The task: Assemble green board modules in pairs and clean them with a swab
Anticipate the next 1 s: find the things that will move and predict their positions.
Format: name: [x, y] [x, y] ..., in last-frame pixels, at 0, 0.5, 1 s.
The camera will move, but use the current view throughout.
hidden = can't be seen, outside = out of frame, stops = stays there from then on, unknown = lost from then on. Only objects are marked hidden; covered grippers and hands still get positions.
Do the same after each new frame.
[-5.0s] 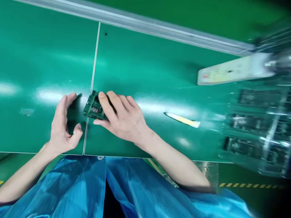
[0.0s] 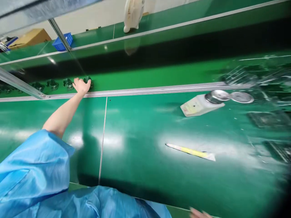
green board module: [88, 83] [102, 108] [133, 164]

